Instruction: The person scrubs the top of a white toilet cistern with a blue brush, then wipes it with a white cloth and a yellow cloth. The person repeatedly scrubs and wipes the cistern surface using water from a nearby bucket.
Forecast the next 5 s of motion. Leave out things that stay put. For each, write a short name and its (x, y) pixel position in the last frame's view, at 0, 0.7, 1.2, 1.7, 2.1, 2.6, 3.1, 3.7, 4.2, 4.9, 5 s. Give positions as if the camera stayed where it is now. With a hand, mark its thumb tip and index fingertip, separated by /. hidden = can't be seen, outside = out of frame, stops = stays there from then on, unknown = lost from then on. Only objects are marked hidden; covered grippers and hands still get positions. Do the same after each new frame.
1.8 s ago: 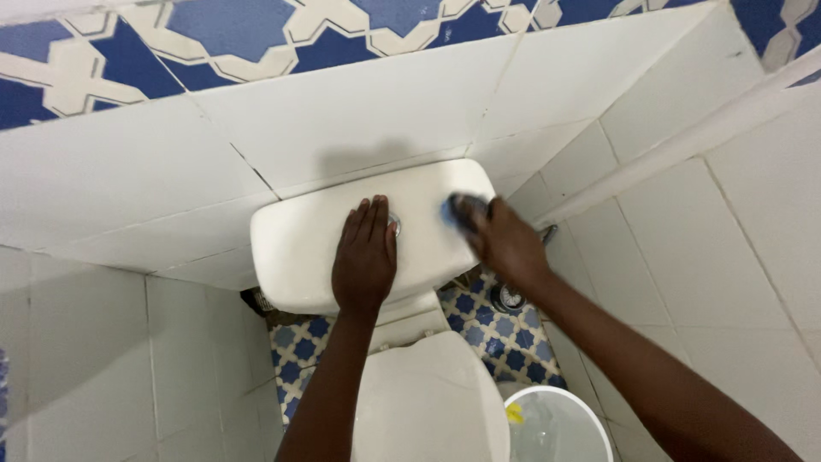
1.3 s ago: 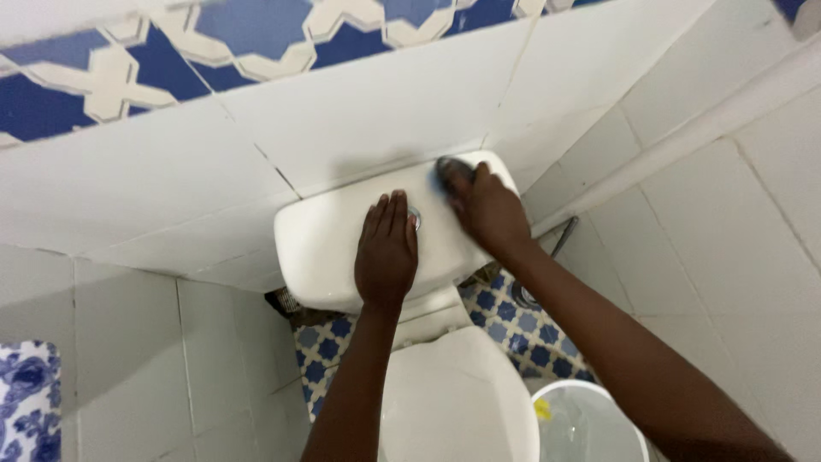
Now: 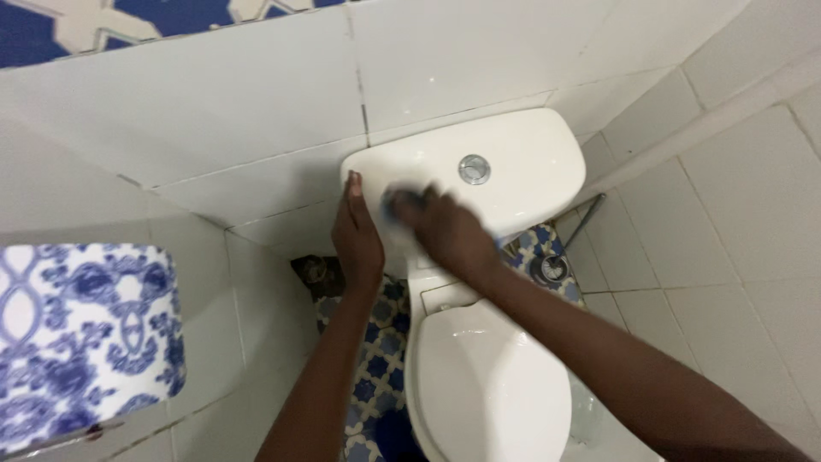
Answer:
blue scrub brush with dark handle: (405, 208) (362, 177) (439, 193) (539, 165) (550, 151) (500, 192) (532, 149) (471, 178) (509, 186) (461, 150) (468, 186)
left hand: (354, 191)/(352, 174) (306, 199)/(296, 179) (369, 205)/(356, 178) (476, 189)/(457, 161) (439, 148)/(423, 124) (427, 151)/(411, 134) (431, 157)/(416, 143) (431, 156)/(415, 137) stops
right hand: (422, 219)/(398, 197) (377, 191)/(354, 166) (446, 217)/(448, 187) (540, 189)/(547, 155) (528, 176)/(550, 142) (512, 216)/(487, 189) (510, 171)/(518, 141) (469, 206)/(468, 171) (502, 204)/(508, 169) (462, 175)/(464, 146) (459, 217)/(460, 186)

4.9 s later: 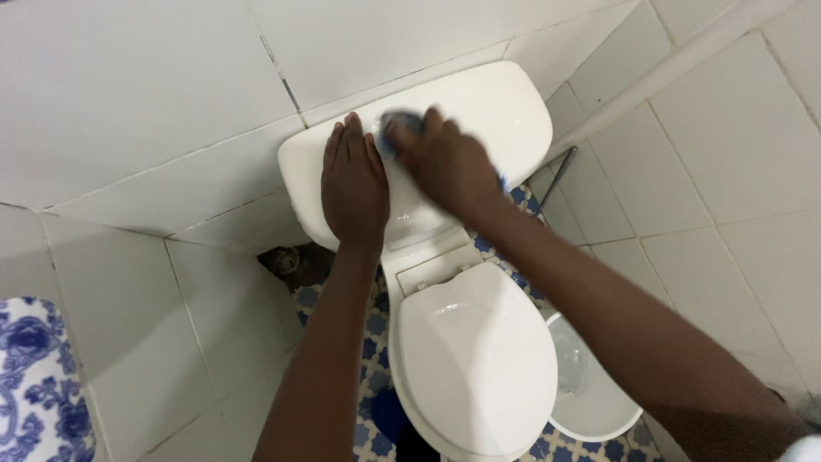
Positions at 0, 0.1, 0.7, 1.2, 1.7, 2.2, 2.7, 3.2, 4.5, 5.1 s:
blue scrub brush with dark handle: (402, 131) (413, 171) (477, 112) (432, 114) (404, 133) (388, 128) (484, 81) (472, 149) (533, 71) (490, 92)
left hand: (369, 138)/(355, 118) (367, 138)/(350, 120) (369, 139)/(350, 121) (373, 141)/(355, 122) (374, 142)/(348, 115) (377, 150)/(331, 112) (371, 150)/(342, 107) (381, 152)/(373, 111) (455, 149)/(432, 118) (451, 143)/(435, 114)
right hand: (406, 159)/(404, 126) (408, 206)/(404, 172) (462, 139)/(473, 104) (423, 145)/(427, 103) (402, 170)/(396, 128) (395, 151)/(373, 123) (471, 108)/(490, 72) (465, 179)/(481, 146) (518, 94)/(538, 64) (483, 122)/(488, 87)

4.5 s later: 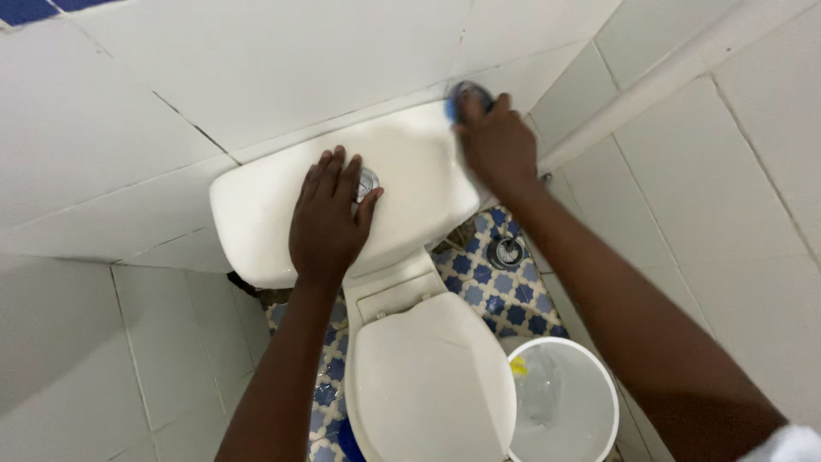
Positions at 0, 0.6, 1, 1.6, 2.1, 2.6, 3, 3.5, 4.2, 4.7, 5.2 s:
blue scrub brush with dark handle: (468, 104) (421, 127) (403, 171) (450, 181) (403, 159) (424, 147) (407, 163) (380, 184) (383, 193) (367, 152) (408, 206)
left hand: (378, 187)/(356, 156) (375, 181)/(359, 152) (379, 180)/(355, 147) (456, 238)/(439, 182) (381, 177)/(368, 149) (342, 182)/(337, 155) (336, 179)/(323, 148) (335, 188)/(317, 153) (322, 186)/(299, 148) (314, 183)/(296, 144) (309, 182)/(304, 151)
right hand: (454, 127)/(475, 97) (416, 157)/(419, 122) (406, 187)/(407, 149) (471, 151)/(473, 157) (408, 190)/(407, 126) (417, 173)/(422, 134) (399, 191)/(398, 142) (376, 212)/(366, 160) (376, 222)/(365, 169) (354, 174)/(356, 125) (406, 242)/(382, 195)

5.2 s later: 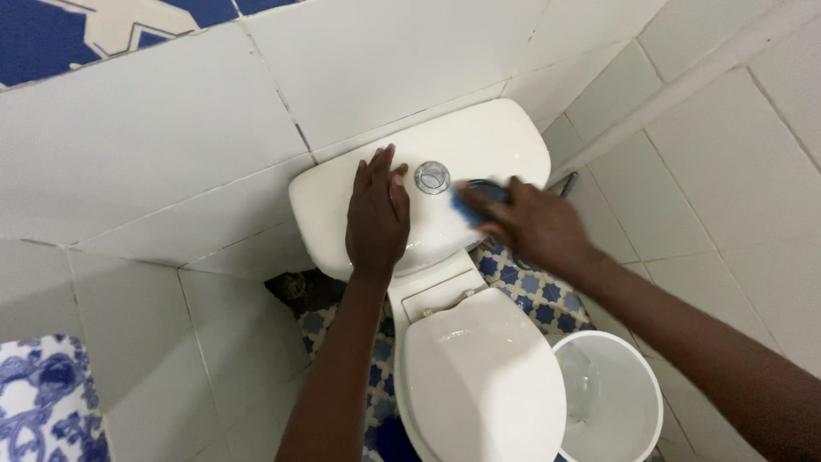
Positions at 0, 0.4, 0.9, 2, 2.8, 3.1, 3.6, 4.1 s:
blue scrub brush with dark handle: (480, 200) (446, 190) (431, 137) (526, 129) (512, 114) (527, 103) (527, 102) (497, 119)
left hand: (397, 175)/(390, 146) (391, 175)/(381, 145) (385, 171)/(371, 142) (436, 182)/(415, 155) (450, 163)/(435, 136) (448, 158)/(436, 135) (454, 154)/(438, 130) (456, 151)/(441, 128)
right hand: (476, 234)/(455, 189) (445, 230)/(423, 187) (426, 167)/(415, 116) (513, 144)/(541, 106) (509, 138)/(516, 90) (505, 128)/(529, 84) (509, 125)/(541, 76) (495, 131)/(525, 84)

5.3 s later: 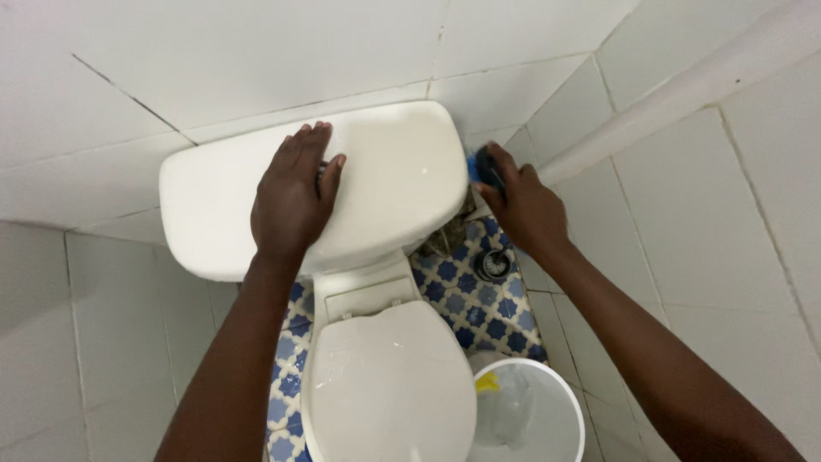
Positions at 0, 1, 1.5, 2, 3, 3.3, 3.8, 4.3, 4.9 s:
blue scrub brush with dark handle: (485, 169) (439, 121) (401, 121) (375, 163) (281, 185) (255, 184) (195, 184) (219, 216) (334, 168)
left hand: (340, 158)/(325, 129) (326, 159)/(316, 141) (310, 162)/(301, 142) (311, 159)/(299, 137) (176, 233)/(178, 212) (228, 242)/(192, 209) (107, 211)/(177, 192) (156, 197)/(186, 171) (270, 207)/(238, 163)
right hand: (478, 183)/(497, 141) (449, 143)/(451, 103) (417, 145)/(410, 96) (387, 189)/(382, 143) (300, 207)/(287, 169) (273, 203)/(254, 167) (216, 207)/(179, 171) (239, 228)/(214, 192) (347, 194)/(342, 148)

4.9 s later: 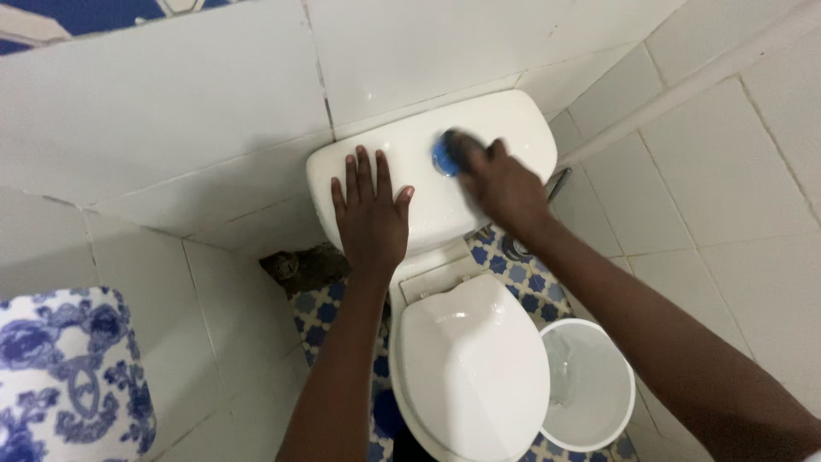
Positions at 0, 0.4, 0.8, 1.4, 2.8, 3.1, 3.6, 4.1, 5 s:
blue scrub brush with dark handle: (455, 154) (505, 119) (511, 125) (524, 128) (366, 181) (465, 153) (512, 143) (537, 100) (549, 298)
left hand: (411, 189)/(378, 153) (421, 189)/(385, 149) (421, 191)/(386, 149) (420, 194)/(383, 153) (368, 234)/(311, 171) (395, 229)/(324, 170) (454, 227)/(427, 157) (452, 228)/(430, 154) (536, 368)/(529, 335)
right hand: (467, 176)/(464, 136) (494, 149)/(509, 113) (509, 148)/(522, 111) (519, 157)/(525, 116) (376, 202)/(349, 167) (471, 178)/(468, 137) (516, 164)/(516, 127) (529, 124)/(546, 83) (566, 296)/(549, 291)

